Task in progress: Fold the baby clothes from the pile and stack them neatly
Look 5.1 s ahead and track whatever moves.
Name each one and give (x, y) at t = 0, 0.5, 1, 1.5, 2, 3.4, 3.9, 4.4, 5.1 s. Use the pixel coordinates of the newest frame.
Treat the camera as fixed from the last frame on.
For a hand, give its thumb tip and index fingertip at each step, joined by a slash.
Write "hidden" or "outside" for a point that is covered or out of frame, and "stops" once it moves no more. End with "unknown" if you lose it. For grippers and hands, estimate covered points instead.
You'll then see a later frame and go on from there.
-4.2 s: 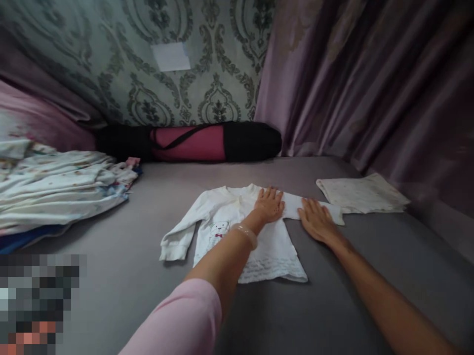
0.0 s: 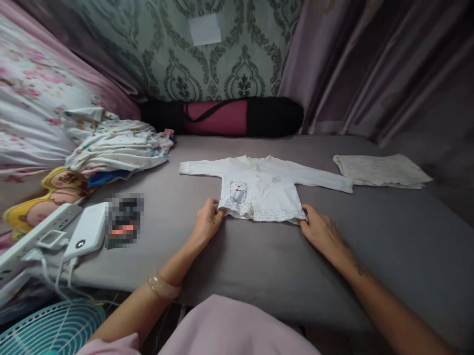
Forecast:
left hand: (222, 210)/(219, 205) (214, 212)/(218, 210) (209, 213)/(215, 207) (242, 218)/(254, 213) (255, 211)/(255, 213) (219, 205)/(218, 200) (268, 162)/(266, 161) (270, 158)/(269, 158) (284, 171)/(285, 168)
right hand: (303, 219)/(301, 209) (310, 220)/(303, 206) (316, 228)/(306, 225) (268, 222)/(259, 217) (271, 206)/(267, 205) (264, 198)/(262, 186) (284, 192)/(280, 181) (287, 197)/(283, 183) (266, 207)/(260, 190)

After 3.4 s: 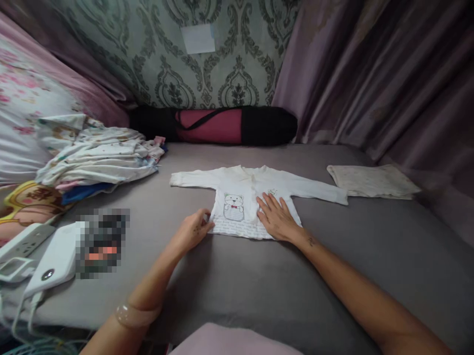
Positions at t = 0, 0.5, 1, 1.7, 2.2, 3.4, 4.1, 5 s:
left hand: (212, 221)/(211, 215) (263, 172)/(261, 172) (265, 168)/(263, 168) (280, 182)/(280, 178) (282, 183)/(280, 176) (226, 179)/(231, 173) (249, 200)/(250, 188) (255, 212)/(248, 199)
right hand: (260, 213)/(257, 199) (280, 206)/(275, 193) (283, 211)/(279, 196) (262, 223)/(255, 204) (268, 282)/(256, 247) (210, 236)/(207, 212) (258, 214)/(252, 204) (266, 184)/(265, 179)

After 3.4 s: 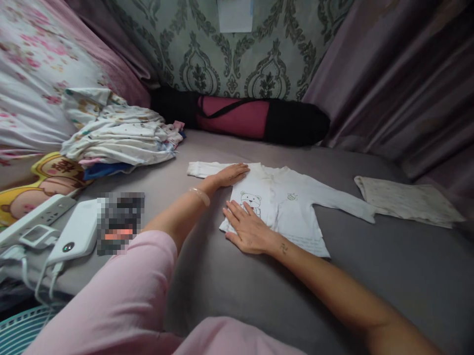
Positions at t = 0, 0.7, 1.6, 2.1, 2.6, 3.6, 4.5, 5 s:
left hand: (245, 176)/(249, 170) (269, 202)/(270, 190) (275, 217)/(267, 201) (279, 222)/(277, 206) (279, 223)/(279, 206) unknown
right hand: (225, 234)/(224, 209) (280, 220)/(273, 208) (289, 188)/(287, 182) (287, 169)/(284, 171) (291, 167)/(289, 167) (258, 162)/(258, 162) (264, 177)/(264, 166) (274, 187)/(271, 179)

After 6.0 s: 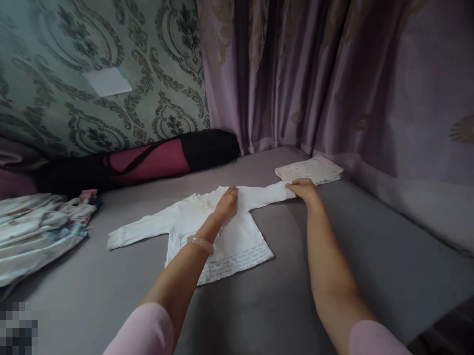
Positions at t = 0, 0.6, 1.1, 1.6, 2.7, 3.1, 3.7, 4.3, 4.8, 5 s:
left hand: (236, 198)/(239, 191) (243, 199)/(238, 190) (246, 203)/(243, 192) (206, 205)/(205, 199) (200, 218)/(199, 207) (200, 218)/(198, 207) (200, 220)/(199, 208) (120, 231)/(118, 227) (119, 236)/(112, 244) (122, 237)/(117, 241)
right hand: (288, 186)/(290, 190) (292, 173)/(289, 179) (238, 172)/(236, 174) (215, 176)/(216, 179) (204, 211)/(209, 199) (221, 204)/(229, 192) (233, 199)/(240, 188) (186, 215)/(191, 202) (174, 213)/(177, 203) (165, 217)/(168, 207)

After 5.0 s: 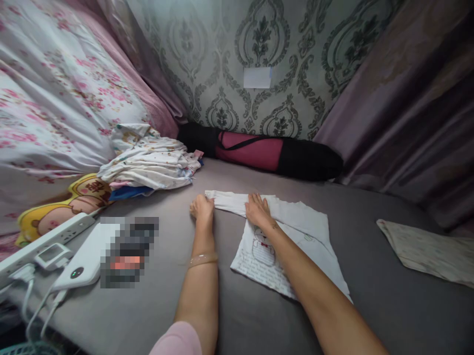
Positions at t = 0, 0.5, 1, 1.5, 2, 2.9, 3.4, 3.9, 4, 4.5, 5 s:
left hand: (212, 199)/(206, 200) (208, 194)/(206, 190) (243, 182)/(237, 178) (270, 188)/(268, 184) (256, 194)/(260, 191) (261, 203)/(263, 195) (271, 214)/(267, 204) (275, 215)/(266, 203) (275, 215)/(266, 204) (277, 207)/(274, 201) (281, 210)/(276, 199)
right hand: (247, 204)/(248, 196) (242, 204)/(244, 196) (250, 201)/(253, 190) (285, 203)/(278, 205) (299, 209)/(295, 205) (306, 214)/(301, 204) (276, 216)/(278, 205) (291, 218)/(295, 209) (293, 219)/(300, 210) (305, 212)/(307, 204) (302, 214)/(301, 204)

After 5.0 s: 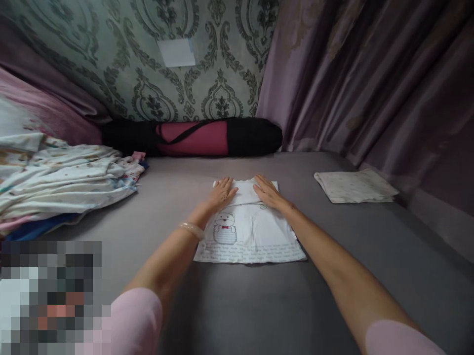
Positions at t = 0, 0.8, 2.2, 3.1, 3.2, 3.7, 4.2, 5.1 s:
white long-sleeved baby shirt with bear print: (248, 220) (248, 221) (248, 224) (247, 223) (247, 223) (248, 223) (249, 215) (245, 194)
left hand: (236, 190)/(232, 180) (236, 257)/(238, 231) (238, 269)/(242, 260) (195, 253)/(208, 249) (195, 253)/(208, 250) (201, 256)/(213, 252) (204, 215)/(209, 210) (216, 181)/(216, 181)
right hand: (255, 187)/(254, 178) (251, 256)/(245, 232) (257, 262)/(251, 260) (294, 245)/(300, 252) (296, 242)/(296, 245) (304, 252)/(282, 243) (297, 223)/(281, 214) (276, 183)/(274, 180)

